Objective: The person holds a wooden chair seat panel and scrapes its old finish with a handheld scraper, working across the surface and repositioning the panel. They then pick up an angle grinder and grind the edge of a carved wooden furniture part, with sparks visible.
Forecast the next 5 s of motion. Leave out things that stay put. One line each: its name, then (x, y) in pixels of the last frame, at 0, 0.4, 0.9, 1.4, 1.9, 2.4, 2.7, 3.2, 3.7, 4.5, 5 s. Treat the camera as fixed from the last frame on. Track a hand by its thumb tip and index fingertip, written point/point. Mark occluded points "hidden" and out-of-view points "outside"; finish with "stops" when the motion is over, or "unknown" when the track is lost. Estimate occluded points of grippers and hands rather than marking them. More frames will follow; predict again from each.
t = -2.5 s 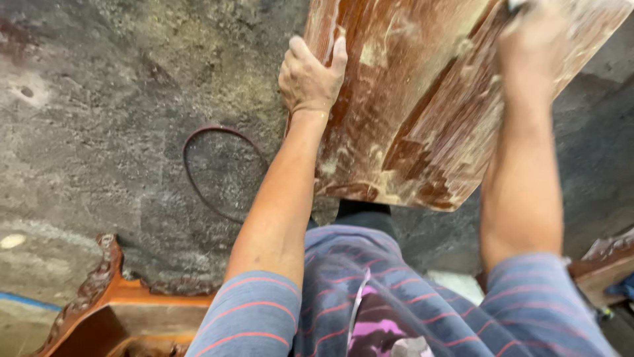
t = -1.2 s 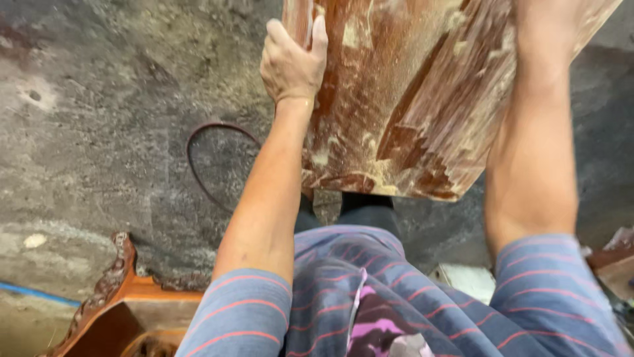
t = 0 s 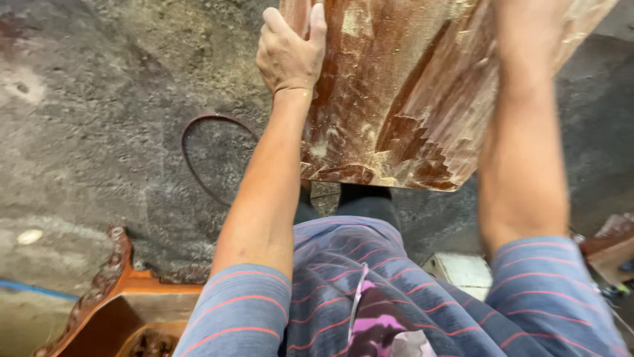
handheld scraper with dark green handle: hidden hidden (460, 40) (480, 11) outside outside outside (525, 0) (401, 132) (293, 108) (297, 109)
left hand: (319, 9)/(279, 17) (322, 9)/(282, 19) (323, 8)/(281, 12) (315, 4)/(283, 12) (323, 8)/(288, 19) (326, 6)/(290, 18) (325, 3)/(285, 10) (318, 5)/(273, 7) (292, 17)/(285, 34) (304, 130)/(285, 109) (292, 127)/(285, 108)
right hand: outside (491, 20)/(478, 7) (487, 27)/(488, 10) unknown

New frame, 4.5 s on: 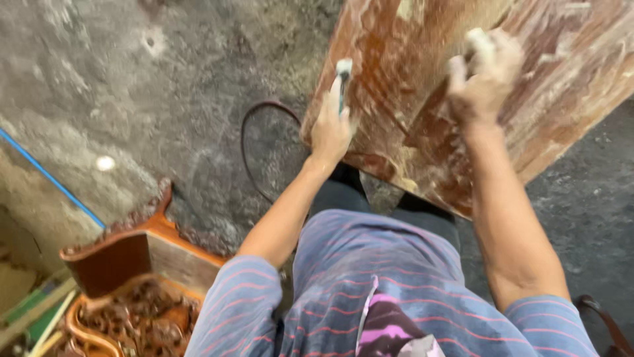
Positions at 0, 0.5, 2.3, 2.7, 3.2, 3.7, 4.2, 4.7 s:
handheld scraper with dark green handle: (342, 87) (345, 91) hidden hidden hidden (330, 60) outside hidden
left hand: (345, 111)/(335, 85) (336, 107)/(335, 86) (356, 37)/(352, 35) (363, 7)/(362, 9) outside (330, 65)/(340, 29) (356, 11)/outside outside
right hand: (458, 65)/(469, 44) (483, 48)/(526, 13) unknown

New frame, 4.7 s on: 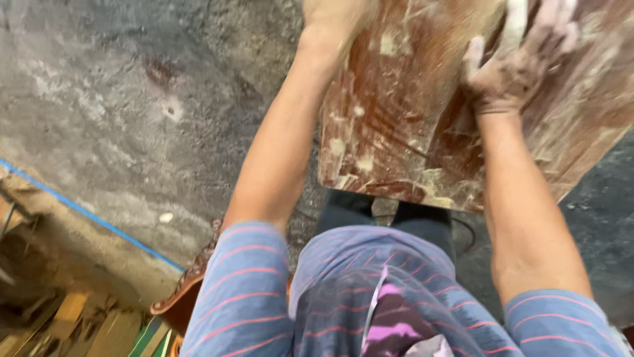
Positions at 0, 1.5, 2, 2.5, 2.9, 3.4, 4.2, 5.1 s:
handheld scraper with dark green handle: hidden (341, 132) (377, 143) (419, 156) (526, 151) outside hidden outside
left hand: outside/(357, 6) (338, 153)/(343, 126) (372, 70)/(370, 54) (419, 173)/(414, 151) (509, 196)/(488, 165) (368, 165)/(378, 170) (364, 168)/(372, 173) (363, 166)/(374, 174)
right hand: (483, 49)/outside (477, 52)/(505, 21) (490, 34)/outside (469, 130)/(471, 109) (510, 150)/(511, 145) outside unknown

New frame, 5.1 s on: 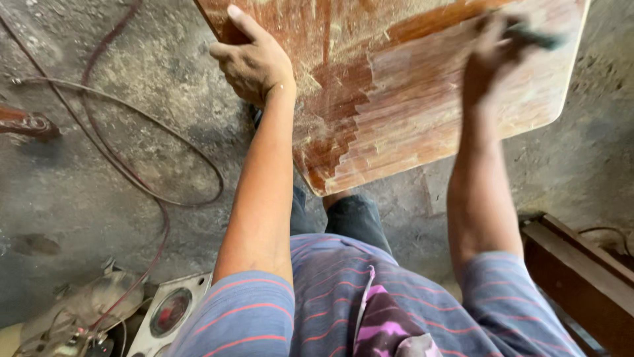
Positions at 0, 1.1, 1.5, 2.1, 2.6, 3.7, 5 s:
handheld scraper with dark green handle: (522, 35) (559, 27) (502, 44) (430, 65) (393, 77) (542, 37) (499, 38)
right hand: (505, 12)/(512, 10) (516, 12)/(532, 9) unknown

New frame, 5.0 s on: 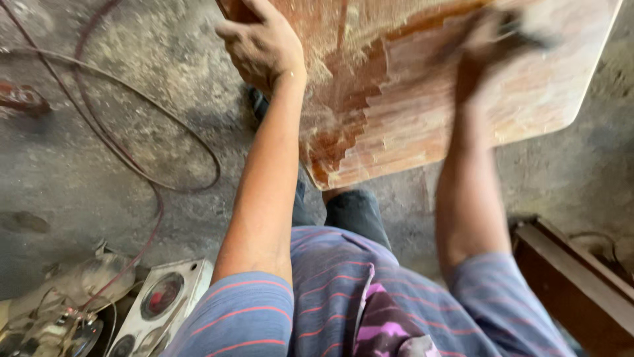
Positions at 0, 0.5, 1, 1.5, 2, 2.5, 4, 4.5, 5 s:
handheld scraper with dark green handle: (520, 35) (406, 71) (453, 52) (549, 29) (517, 43) (388, 80) (380, 74) (386, 71) (508, 109)
left hand: outside/(230, 21) outside/(228, 23) (246, 2)/(229, 25) (244, 3)/(224, 29) outside/(235, 25) outside/(233, 24) outside/(227, 26) outside/(229, 24) outside/(226, 20)
right hand: (491, 17)/(498, 13) (427, 41)/(429, 38) (445, 41)/(447, 37) (495, 23)/(499, 18) (475, 31)/(476, 28) (417, 52)/(414, 51) (390, 57)/(389, 54) (394, 45)/(402, 41) (499, 73)/(498, 82)

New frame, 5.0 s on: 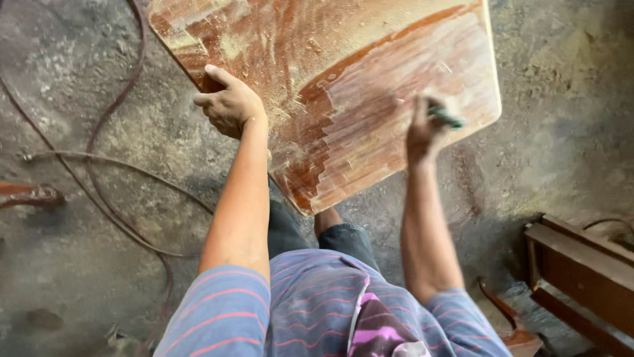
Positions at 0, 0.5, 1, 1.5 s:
handheld scraper with dark green handle: (443, 116) (412, 215) (360, 262) (412, 248)
left hand: (206, 64)/(203, 96) (282, 130)/(268, 132) (359, 222)/(372, 227) (417, 240)/(418, 235)
right hand: (426, 91)/(427, 97) (387, 203)/(398, 207) (365, 281)/(372, 283) (426, 301)/(431, 293)

